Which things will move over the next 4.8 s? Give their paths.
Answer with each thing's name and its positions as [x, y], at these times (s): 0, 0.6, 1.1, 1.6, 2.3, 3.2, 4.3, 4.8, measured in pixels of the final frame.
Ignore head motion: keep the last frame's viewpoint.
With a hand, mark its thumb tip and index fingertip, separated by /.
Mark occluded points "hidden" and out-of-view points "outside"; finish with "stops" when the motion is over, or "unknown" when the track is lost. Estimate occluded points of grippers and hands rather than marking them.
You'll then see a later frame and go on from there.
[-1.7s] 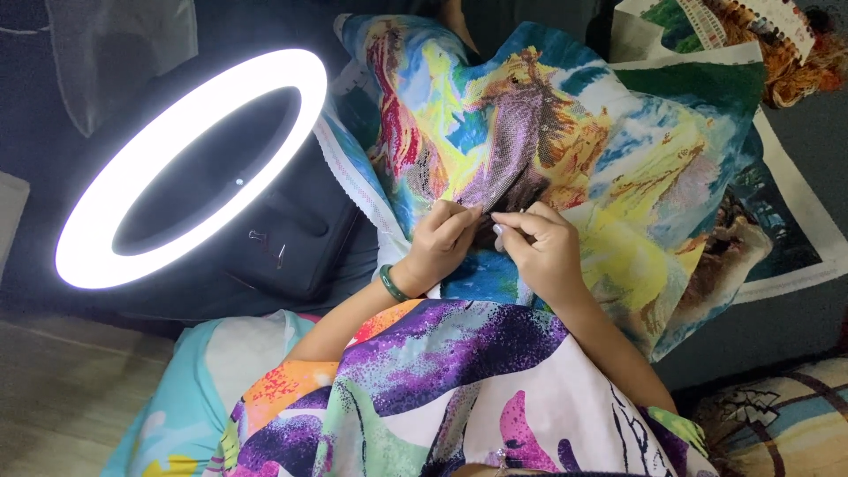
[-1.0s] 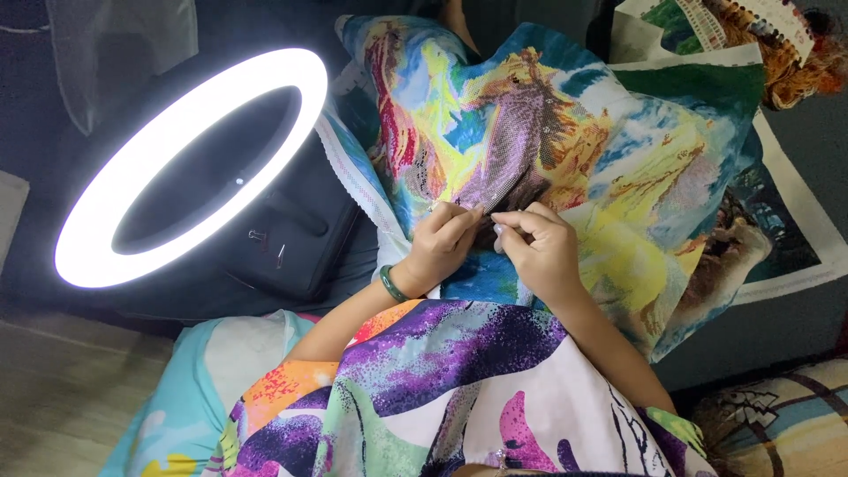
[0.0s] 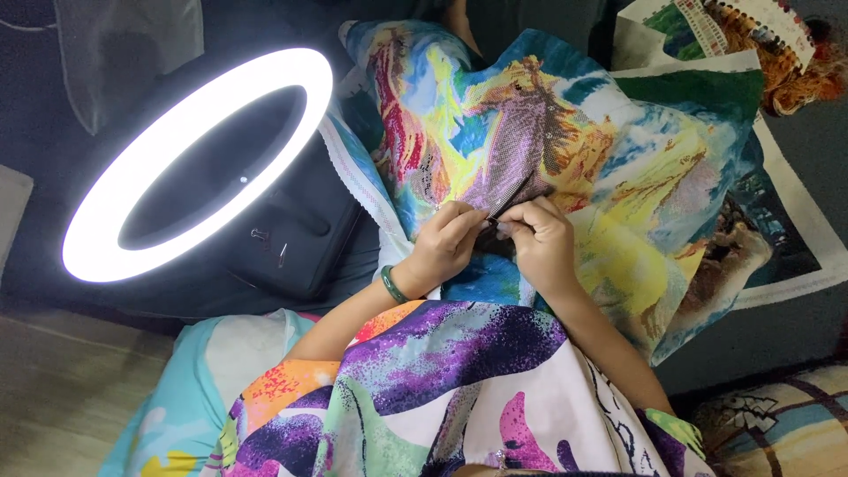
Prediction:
left hand: [483, 219]/[488, 212] [482, 219]/[485, 213] [482, 220]/[485, 215] [486, 223]/[487, 214] [479, 222]/[475, 228] [480, 231]/[486, 227] stops
right hand: [501, 220]/[503, 221] [502, 220]/[501, 222] [503, 221]/[501, 222] [497, 224]/[498, 224] [490, 225]/[491, 226] [500, 223]/[490, 208] [772, 372]/[773, 362] [509, 238]/[504, 230]

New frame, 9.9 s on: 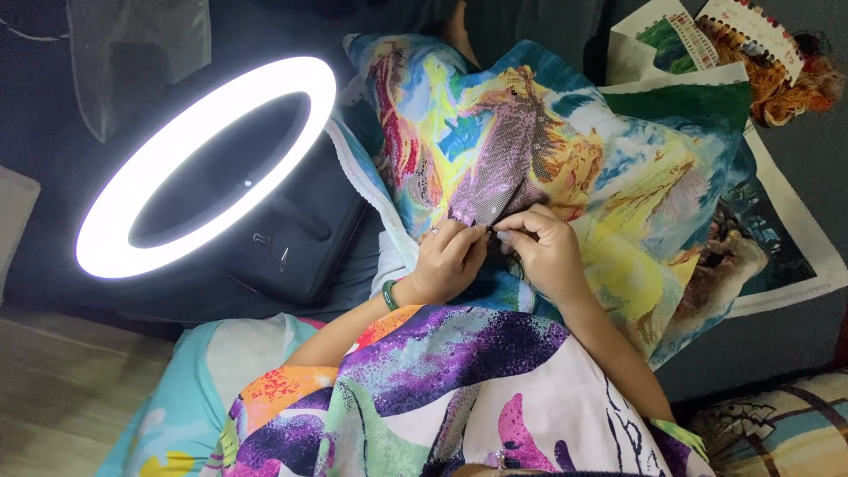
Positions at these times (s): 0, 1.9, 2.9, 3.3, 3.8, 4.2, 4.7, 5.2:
right hand: [498, 232]/[497, 228] [729, 364]/[728, 357] [509, 245]/[496, 232] [509, 246]/[496, 232] [508, 246]/[495, 234] [510, 245]/[495, 234] [509, 232]/[498, 229] [502, 232]/[498, 232]

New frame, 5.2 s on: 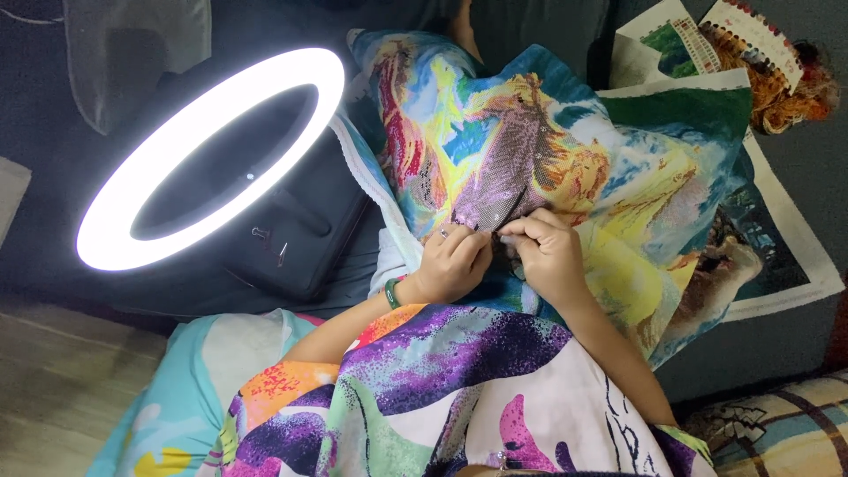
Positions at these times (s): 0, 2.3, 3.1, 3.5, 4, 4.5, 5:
right hand: [504, 233]/[501, 234] [766, 420]/[768, 403] [505, 242]/[505, 240] [501, 242]/[498, 234] stops

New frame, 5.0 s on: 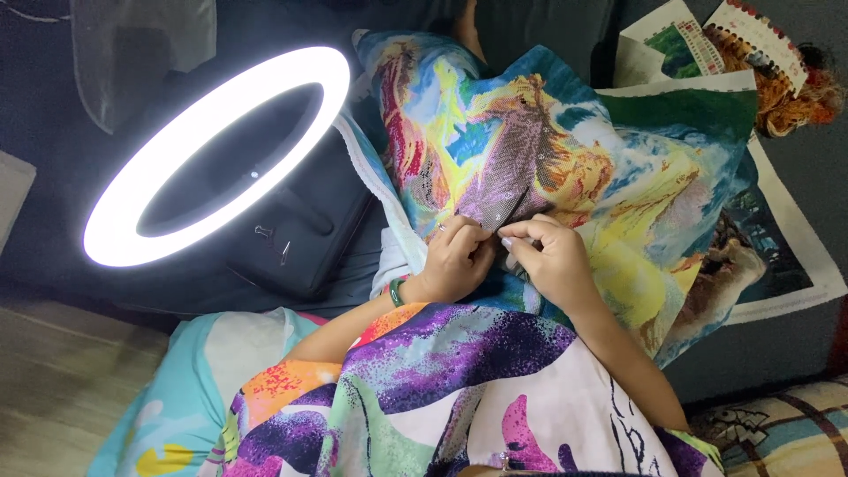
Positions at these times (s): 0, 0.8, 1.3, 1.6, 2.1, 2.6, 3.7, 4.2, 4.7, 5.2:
left hand: [488, 236]/[488, 238] [489, 236]/[491, 234] [492, 239]/[485, 242] [493, 236]/[477, 240] [485, 232]/[484, 220] [487, 230]/[489, 227] [486, 232]/[488, 233] [484, 232]/[489, 231] [486, 233]/[488, 230] [491, 234]/[486, 238]
right hand: [507, 244]/[498, 235] [497, 233]/[509, 228] [487, 229]/[493, 235] [651, 293]/[661, 287] [656, 272]/[655, 275] [509, 241]/[505, 231] [509, 240]/[499, 229] [508, 230]/[502, 226] [494, 224]/[508, 216] [516, 236]/[515, 245]

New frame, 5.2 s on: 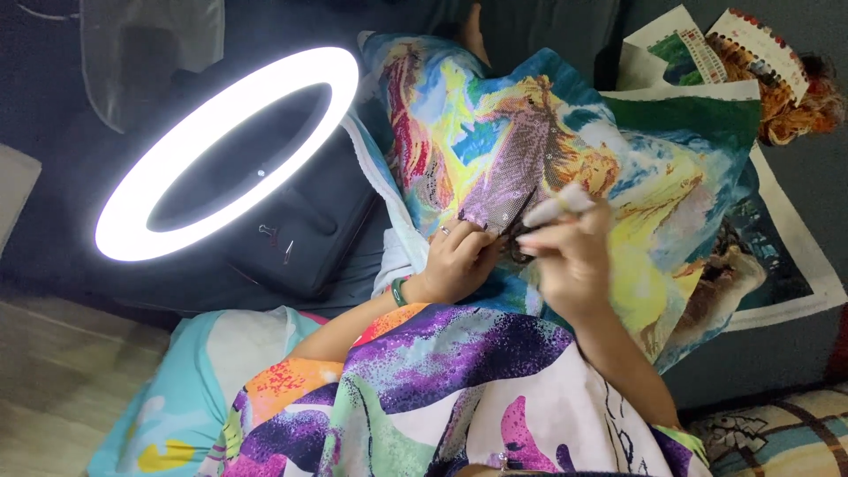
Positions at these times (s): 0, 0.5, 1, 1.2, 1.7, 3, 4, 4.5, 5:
left hand: [496, 236]/[492, 239] [495, 236]/[487, 243] [498, 235]/[487, 242] [511, 231]/[498, 216] [495, 232]/[494, 232] [494, 232]/[494, 233] [493, 233]/[493, 236] [496, 235]/[487, 245] [497, 233]/[485, 245]
right hand: [523, 237]/[522, 245] [498, 224]/[502, 233] [768, 389]/[745, 387] [635, 364]/[637, 360] [518, 238]/[510, 229] [520, 241]/[507, 227] [507, 229]/[516, 222] [487, 222]/[496, 229] [808, 417]/[786, 385]

